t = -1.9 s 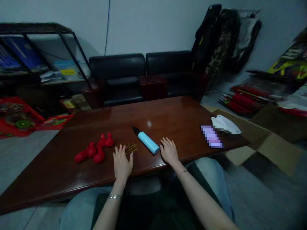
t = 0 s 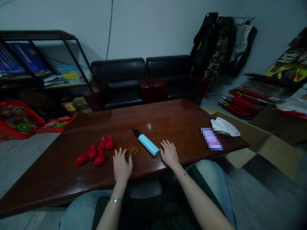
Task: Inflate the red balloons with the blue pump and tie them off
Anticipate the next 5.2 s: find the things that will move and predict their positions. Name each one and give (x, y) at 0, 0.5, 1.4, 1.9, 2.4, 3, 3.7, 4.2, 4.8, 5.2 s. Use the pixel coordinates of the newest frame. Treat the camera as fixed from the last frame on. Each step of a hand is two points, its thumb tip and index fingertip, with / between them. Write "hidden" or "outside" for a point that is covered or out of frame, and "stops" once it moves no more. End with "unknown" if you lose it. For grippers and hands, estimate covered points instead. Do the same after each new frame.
red balloon: (110, 144) (110, 144) (110, 144) (110, 144) (110, 144) (110, 144) (110, 144) (111, 143) (116, 143) (124, 141)
left hand: (129, 156)/(126, 150) (130, 156)/(127, 150) (131, 155)/(128, 149) (131, 156)/(128, 150) (130, 156)/(128, 150) (131, 155)/(127, 147) (117, 146)/(108, 138) (114, 145)/(114, 145) (116, 143)/(118, 140) (122, 142)/(125, 138)
right hand: (161, 148)/(161, 143) (161, 144)/(161, 142) (118, 125)/(129, 127) (126, 129)/(136, 131) (162, 138)/(159, 137) (164, 146)/(164, 141) unknown

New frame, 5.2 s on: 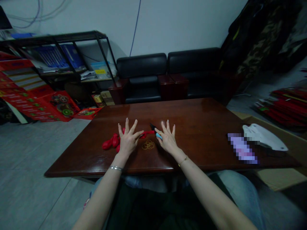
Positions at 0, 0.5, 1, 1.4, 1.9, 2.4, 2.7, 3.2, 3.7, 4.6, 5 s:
blue hand pump with black nozzle: (160, 138) (160, 138) (160, 138) (160, 138) (160, 138) (160, 138) (160, 138) (160, 138) (160, 138) (163, 138) (167, 144)
red balloon: (144, 134) (145, 135) (144, 137) (147, 141) (145, 142) (143, 141) (143, 140) (144, 136) (141, 133) (144, 135) (144, 136)
left hand: (140, 135)/(143, 131) (141, 134)/(143, 131) (140, 133)/(140, 129) (150, 141)/(147, 140) (146, 141)/(147, 140) (144, 139)/(145, 139) (145, 139)/(145, 138) (145, 133)/(145, 134) (142, 131)/(143, 131) (144, 135)/(145, 135) (142, 132)/(143, 133)
right hand: (158, 137)/(155, 129) (157, 135)/(154, 134) (151, 136)/(152, 137) (151, 134)/(149, 137) (147, 135)/(145, 137) (147, 137)/(144, 135) (148, 137)/(145, 137) (148, 131)/(145, 132) (146, 128)/(143, 129) (160, 139)/(163, 134) (165, 146)/(169, 139)

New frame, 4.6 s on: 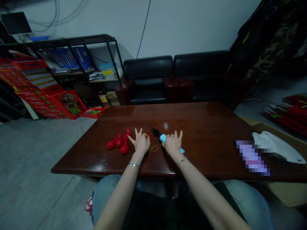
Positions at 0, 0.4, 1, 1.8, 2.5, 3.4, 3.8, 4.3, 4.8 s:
blue hand pump with black nozzle: (168, 142) (173, 148) (173, 150) (175, 154) stops
red balloon: (148, 137) (149, 138) (148, 138) (146, 141) (145, 145) stops
left hand: (148, 136)/(149, 137) (146, 134)/(147, 135) (148, 135)/(148, 136) (146, 139)/(147, 137) (149, 144)/(152, 143) (150, 145)/(153, 140) (150, 144)/(153, 142) (150, 142)/(153, 142) (150, 141)/(152, 142)
right hand: (164, 142)/(167, 137) (170, 150)/(174, 142) (170, 151)/(173, 146) (172, 154)/(172, 147) (173, 155)/(173, 147) (174, 152)/(172, 143) (173, 152)/(171, 144) stops

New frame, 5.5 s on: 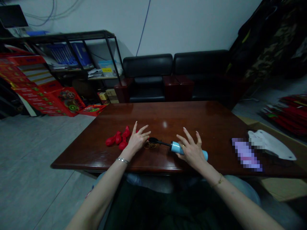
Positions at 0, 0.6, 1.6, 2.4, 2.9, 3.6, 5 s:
red balloon: (140, 136) (137, 133) (138, 132) (132, 135) (137, 132) (127, 136) (128, 137)
right hand: (177, 149)/(177, 145) (178, 152)/(178, 146) (171, 151)/(173, 145) (177, 152)/(177, 148) (170, 151)/(173, 146) (177, 150)/(178, 146) (180, 151)/(182, 147)

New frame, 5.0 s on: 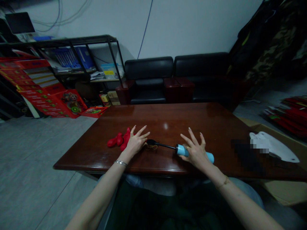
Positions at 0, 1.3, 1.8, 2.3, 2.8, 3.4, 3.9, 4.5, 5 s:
blue hand pump with black nozzle: (185, 151) (183, 153) (179, 152) (185, 152) (176, 149) (186, 154) (177, 151) (186, 154) (177, 152)
red balloon: (129, 138) (133, 139) (135, 136) (131, 135) (137, 133) (133, 134) (138, 136) (134, 135) (138, 137)
left hand: (147, 141)/(148, 142) (151, 142)/(152, 144) (151, 141)/(152, 142) (149, 139)/(150, 141) (154, 138)/(154, 140) (150, 138)/(149, 140) (155, 140)/(156, 141) (150, 139)/(151, 141) (155, 142)/(157, 143)
right hand: (181, 152)/(183, 148) (178, 154)/(180, 150) (175, 154)/(177, 149) (181, 154)/(183, 151) (171, 151)/(174, 146) (182, 155)/(185, 152) (172, 153)/(174, 149) (182, 156)/(184, 152) (172, 154)/(174, 151)

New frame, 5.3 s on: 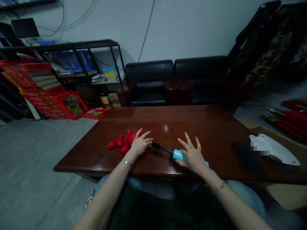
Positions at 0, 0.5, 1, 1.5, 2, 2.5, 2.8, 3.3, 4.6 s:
blue hand pump with black nozzle: (181, 156) (184, 158) (180, 155) (188, 157) (179, 156) (192, 157) (181, 155) (186, 156) (191, 157)
left hand: (151, 143)/(152, 144) (151, 142)/(152, 145) (155, 144)/(156, 145) (152, 142)/(153, 144) (157, 145)/(157, 146) (151, 142)/(152, 144) (158, 145)/(159, 147) (152, 142)/(153, 143) (151, 137)/(153, 139)
right hand: (177, 158)/(180, 152) (179, 159)/(182, 156) (176, 158)/(178, 152) (184, 159)/(186, 155) (175, 157)/(176, 153) (188, 158)/(189, 154) (177, 157)/(179, 153) (183, 158)/(184, 152) (187, 158)/(188, 152)

